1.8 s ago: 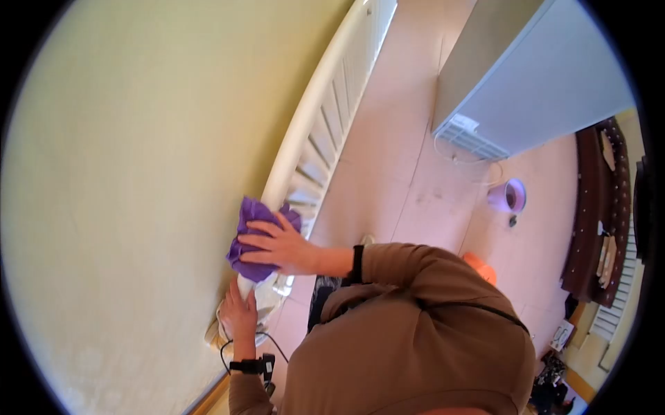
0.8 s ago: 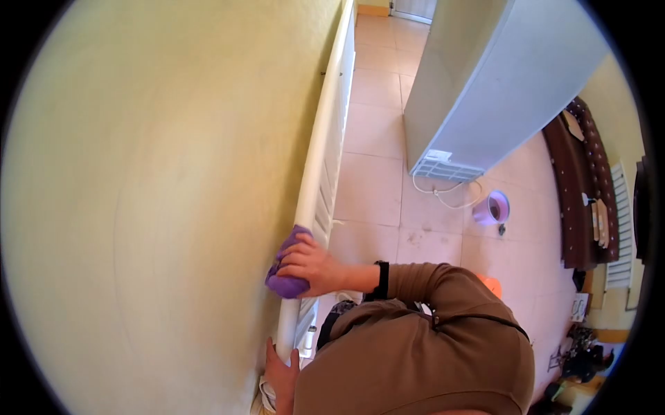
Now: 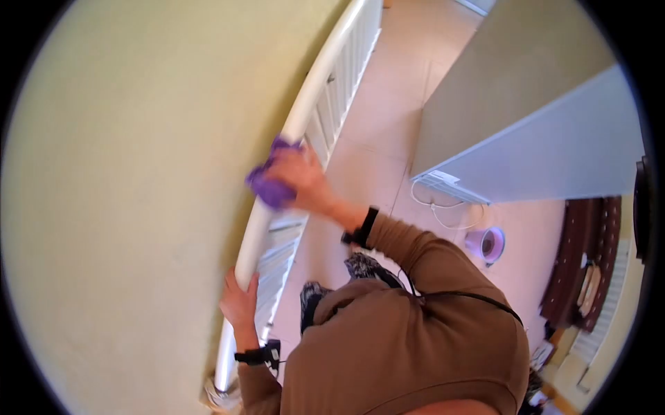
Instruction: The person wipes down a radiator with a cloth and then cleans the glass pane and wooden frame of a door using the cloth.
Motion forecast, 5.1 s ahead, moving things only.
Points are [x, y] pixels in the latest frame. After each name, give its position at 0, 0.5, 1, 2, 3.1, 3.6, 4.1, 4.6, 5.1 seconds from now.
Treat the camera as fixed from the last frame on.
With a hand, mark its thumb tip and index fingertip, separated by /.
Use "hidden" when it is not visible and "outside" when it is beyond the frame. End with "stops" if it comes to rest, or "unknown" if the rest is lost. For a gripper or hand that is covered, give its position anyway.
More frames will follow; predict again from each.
purple cleaning cloth: [273, 176] [303, 116] [234, 287] [264, 403] [268, 339] [265, 341] [290, 334] outside outside
left hand: [254, 272]/[231, 267] [259, 277]/[238, 276] [245, 339]/[207, 337] [312, 406]/[302, 406] [357, 384]/[357, 381] [359, 387]/[359, 383] [361, 393]/[360, 390] outside outside
right hand: [280, 197]/[271, 178] [294, 123]/[303, 100] [238, 292]/[224, 284] [270, 400]/[253, 404] [269, 336]/[265, 342] [268, 340]/[267, 343] [288, 339]/[286, 334] outside outside

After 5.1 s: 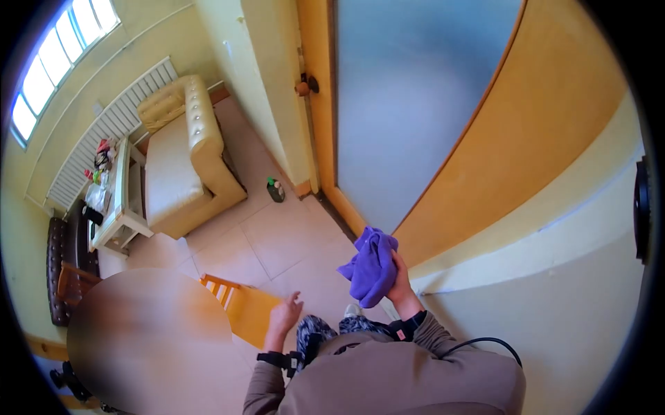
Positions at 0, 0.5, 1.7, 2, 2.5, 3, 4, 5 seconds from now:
purple cleaning cloth: [371, 267] [369, 214] outside outside outside hidden outside [411, 102]
left hand: [302, 303]/[298, 294] [301, 125]/[303, 110] [313, 93]/[310, 89] [315, 93]/[310, 88] [316, 93]/[310, 89] [314, 93]/[309, 90] [309, 95]/[304, 90] [307, 94]/[301, 90]
right hand: [391, 251]/[374, 247] [395, 201]/[379, 196] outside outside outside unknown

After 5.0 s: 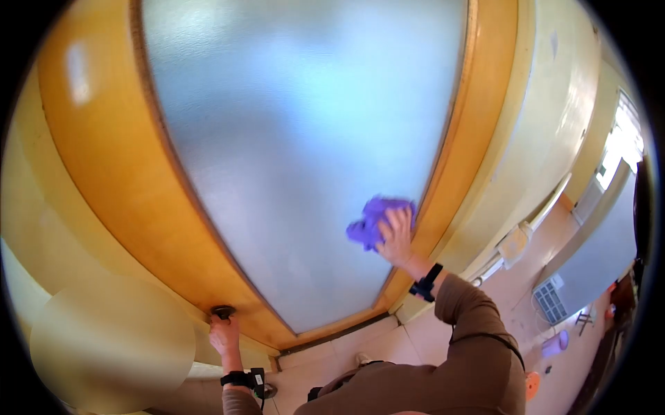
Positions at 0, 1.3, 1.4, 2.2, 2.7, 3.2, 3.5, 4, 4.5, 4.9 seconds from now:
purple cleaning cloth: [379, 221] [313, 179] [295, 106] [265, 251] [169, 93] [172, 266] [54, 116] hidden hidden outside
right hand: [371, 236]/[377, 220] [317, 190]/[289, 184] [304, 121]/[271, 95] [270, 262]/[247, 274] [163, 67]/[119, 56] [185, 274]/[164, 290] unknown

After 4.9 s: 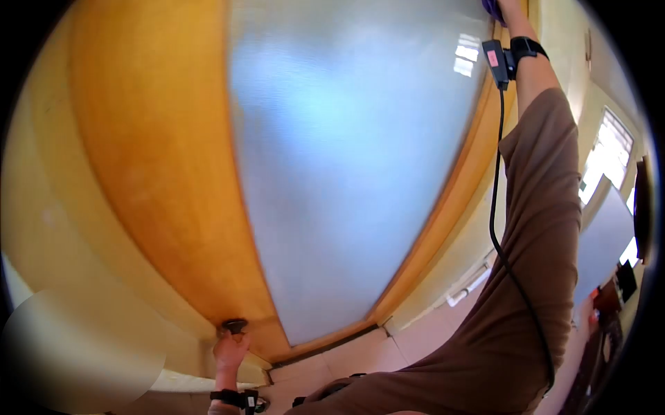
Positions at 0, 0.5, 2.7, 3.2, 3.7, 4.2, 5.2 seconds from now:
purple cleaning cloth: [492, 9] hidden hidden [444, 200] [419, 250] [394, 223] [405, 12]

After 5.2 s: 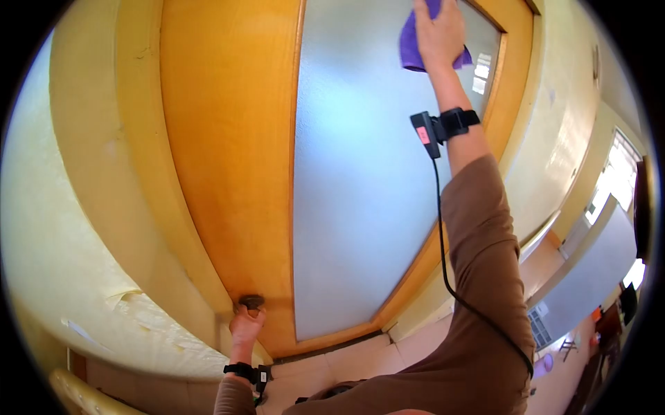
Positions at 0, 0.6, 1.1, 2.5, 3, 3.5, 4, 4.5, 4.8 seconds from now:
purple cleaning cloth: [426, 41] [339, 185] [352, 24] hidden [428, 227] [382, 251] [354, 215] [326, 285] [374, 197]
right hand: [418, 0]/outside [334, 196]/[314, 187] [353, 33]/[323, 13] unknown

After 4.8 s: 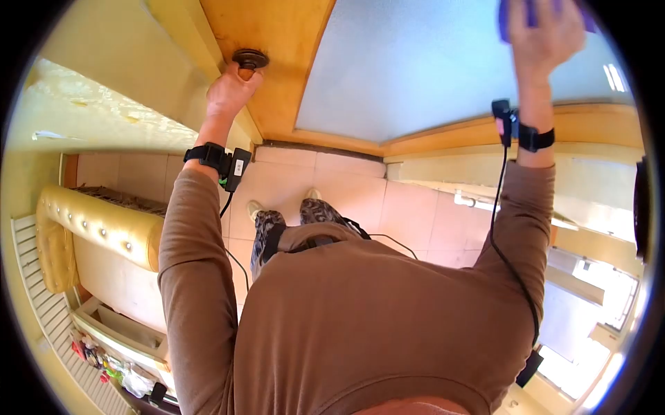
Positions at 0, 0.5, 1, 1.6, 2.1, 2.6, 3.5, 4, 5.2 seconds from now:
purple cleaning cloth: [540, 15] [358, 59] [341, 70] [275, 32] hidden [290, 59] [292, 90] [295, 76] [288, 92]
left hand: [260, 72]/[238, 70] [265, 73]/[241, 69] [266, 72]/[244, 70] [267, 75]/[250, 72] [270, 76]/[247, 70] [271, 74]/[249, 71] [262, 71]/[246, 68] [266, 73]/[250, 66] [275, 81]/[257, 70]

